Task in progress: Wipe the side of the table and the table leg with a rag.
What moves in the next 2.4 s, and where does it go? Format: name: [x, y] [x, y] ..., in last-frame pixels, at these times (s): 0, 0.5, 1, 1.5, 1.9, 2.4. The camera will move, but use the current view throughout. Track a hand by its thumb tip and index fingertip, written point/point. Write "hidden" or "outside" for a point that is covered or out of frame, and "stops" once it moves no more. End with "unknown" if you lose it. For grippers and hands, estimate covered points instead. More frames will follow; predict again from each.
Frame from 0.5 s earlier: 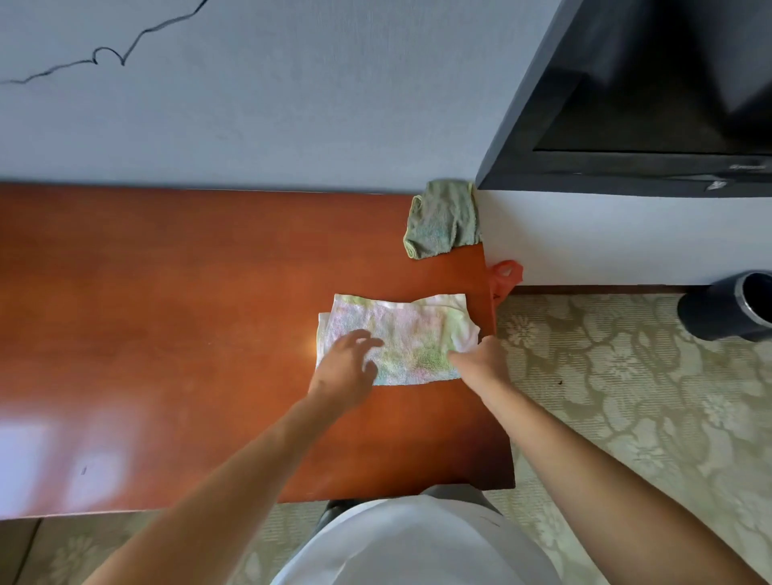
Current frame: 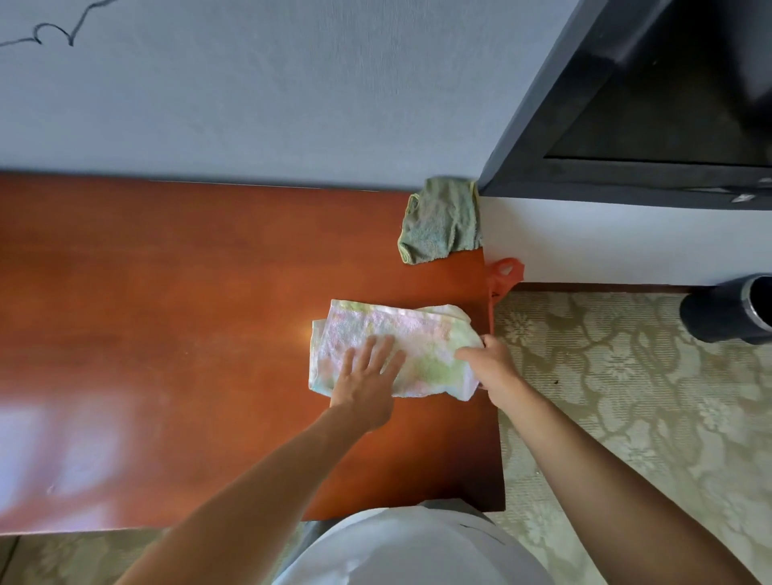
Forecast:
pastel tie-dye cloth: [396, 350] [398, 350] [397, 390] [400, 354] [442, 291] [441, 294]
left hand: [380, 384]/[400, 346] [346, 362]/[341, 338] [384, 384]/[397, 335] [391, 356]/[359, 326] [421, 295]/[409, 249] [416, 323]/[399, 272]
right hand: [458, 355]/[464, 351] [395, 345]/[427, 343] [408, 363]/[411, 368] [414, 354]/[433, 351] [469, 293]/[482, 272] [451, 311]/[469, 279]

